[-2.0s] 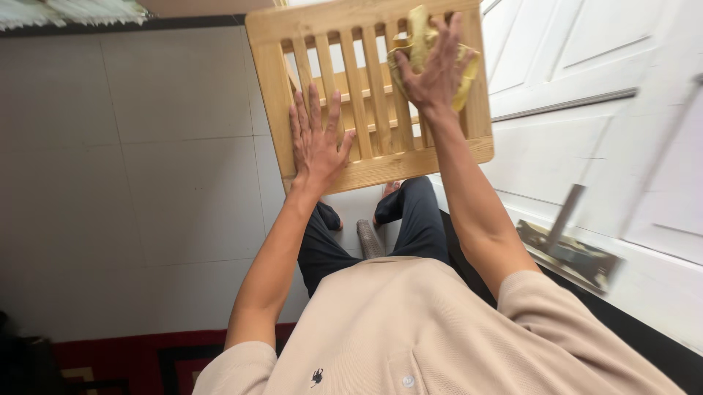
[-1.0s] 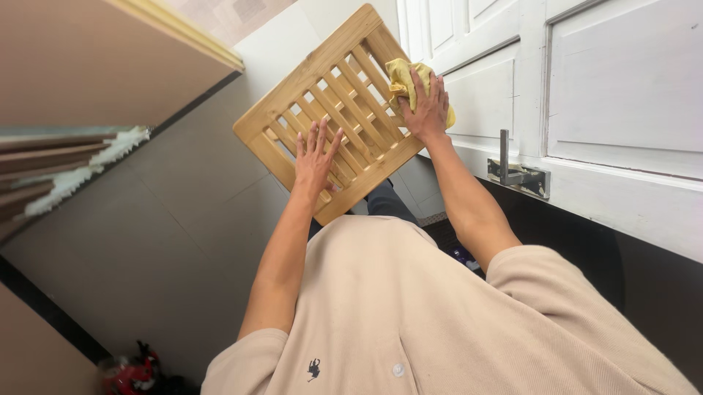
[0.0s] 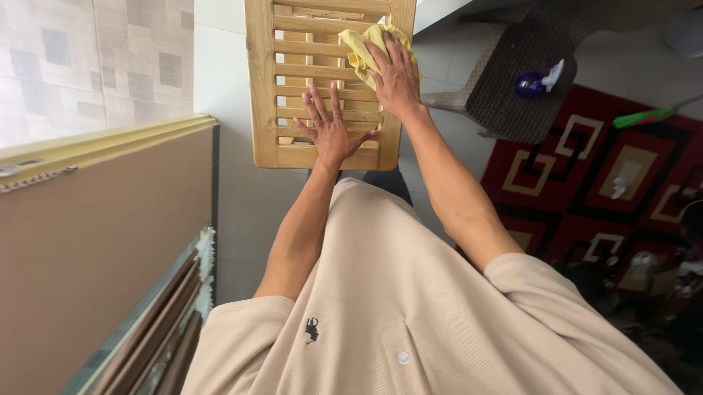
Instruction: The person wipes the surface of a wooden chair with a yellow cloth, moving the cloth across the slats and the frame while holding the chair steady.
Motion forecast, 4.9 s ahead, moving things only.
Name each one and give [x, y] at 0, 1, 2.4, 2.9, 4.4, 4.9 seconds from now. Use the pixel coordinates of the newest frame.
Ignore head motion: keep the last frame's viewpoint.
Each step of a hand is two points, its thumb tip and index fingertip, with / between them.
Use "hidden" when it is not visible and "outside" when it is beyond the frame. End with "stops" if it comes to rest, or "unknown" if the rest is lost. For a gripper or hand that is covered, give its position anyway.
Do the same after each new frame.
yellow cloth: [376, 53] [371, 135] [355, 4] [346, 83] hidden hidden
left hand: [376, 138]/[330, 86] [327, 101]/[313, 63] [322, 104]/[314, 58] [308, 93]/[300, 60] [282, 84]/[258, 58] [257, 94]/[243, 65]
right hand: [372, 74]/[369, 41] [348, 155]/[365, 121] outside [335, 104]/[331, 81] unknown

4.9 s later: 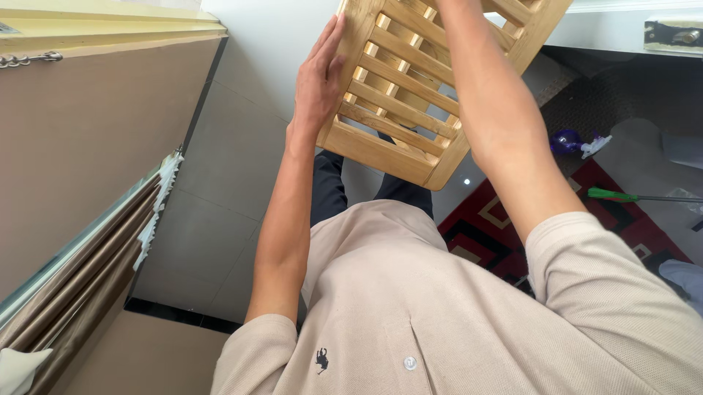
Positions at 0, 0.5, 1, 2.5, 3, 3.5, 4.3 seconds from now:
yellow cloth: hidden [383, 38] [364, 139] hidden hidden [481, 78] [423, 156]
left hand: [339, 59]/[341, 16] [310, 46]/[329, 24] [362, 62]/[339, 31] [372, 85]/[379, 35] [372, 88]/[382, 36] [377, 87]/[388, 36] [375, 91]/[390, 42]

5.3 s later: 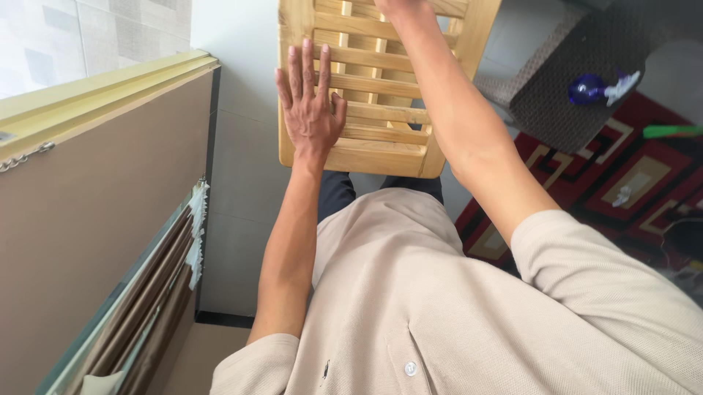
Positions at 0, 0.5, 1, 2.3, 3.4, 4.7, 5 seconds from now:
yellow cloth: hidden hidden [358, 39] [358, 124] outside [351, 150] [370, 147]
left hand: [335, 96]/[323, 47] [335, 98]/[322, 49] [334, 96]/[323, 51] [329, 88]/[312, 49] [327, 92]/[304, 55] [321, 100]/[300, 68] [342, 109]/[329, 73]

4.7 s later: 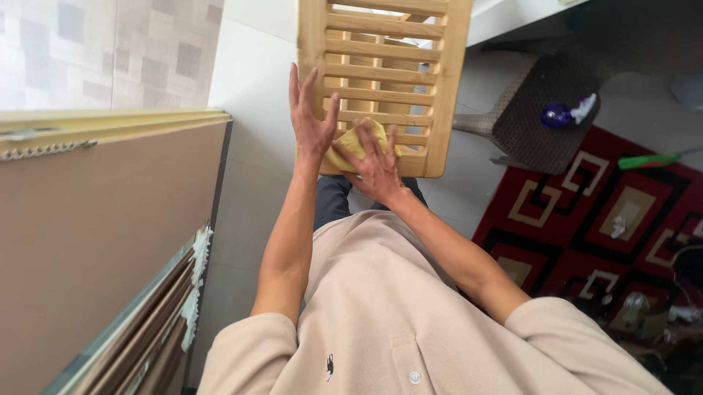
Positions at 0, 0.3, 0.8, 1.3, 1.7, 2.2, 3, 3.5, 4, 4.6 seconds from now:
yellow cloth: [360, 145] [376, 143] [367, 50] [292, 32] [304, 31] [389, 35] [366, 44] [321, 53] [335, 79] [421, 82]
left hand: [334, 97]/[316, 72] [351, 108]/[340, 74] [336, 103]/[323, 70] [341, 102]/[324, 67] [343, 101]/[324, 67] [341, 101]/[325, 68] [340, 100]/[324, 67] [339, 106]/[322, 70] [341, 107]/[316, 84] [335, 106]/[315, 89]
right hand: [343, 172]/[334, 141] [376, 152]/[353, 144] [372, 62]/[349, 46] [290, 52]/[263, 31] [309, 52]/[284, 31] [393, 60]/[377, 30] [362, 28]/[360, 13] [310, 41]/[311, 29] [329, 82]/[326, 62] [422, 96]/[422, 66]

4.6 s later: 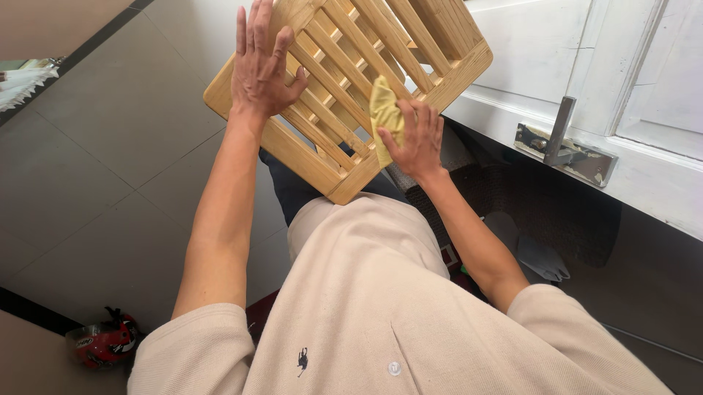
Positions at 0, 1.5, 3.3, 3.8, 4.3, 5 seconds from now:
yellow cloth: [388, 116] [323, 67] [263, 101] [339, 169] [271, 143] [256, 94]
left hand: [297, 67]/[287, 34] [280, 59]/[282, 31] unknown
right hand: [379, 129]/[398, 103] [316, 72]/[320, 38] [265, 120]/[255, 90] [344, 185]/[336, 159] [282, 162]/[268, 135] [265, 119]/[252, 87]

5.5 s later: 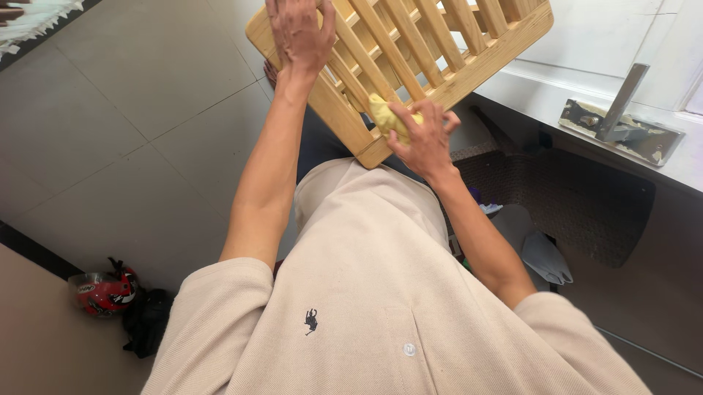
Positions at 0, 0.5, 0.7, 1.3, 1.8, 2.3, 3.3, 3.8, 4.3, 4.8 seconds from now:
yellow cloth: [391, 118] [392, 92] [365, 53] [359, 34] [354, 16] [406, 73] [403, 16] outside outside [455, 31]
right hand: [394, 134]/[392, 106] [392, 106]/[400, 77] [365, 68]/[372, 35] unknown

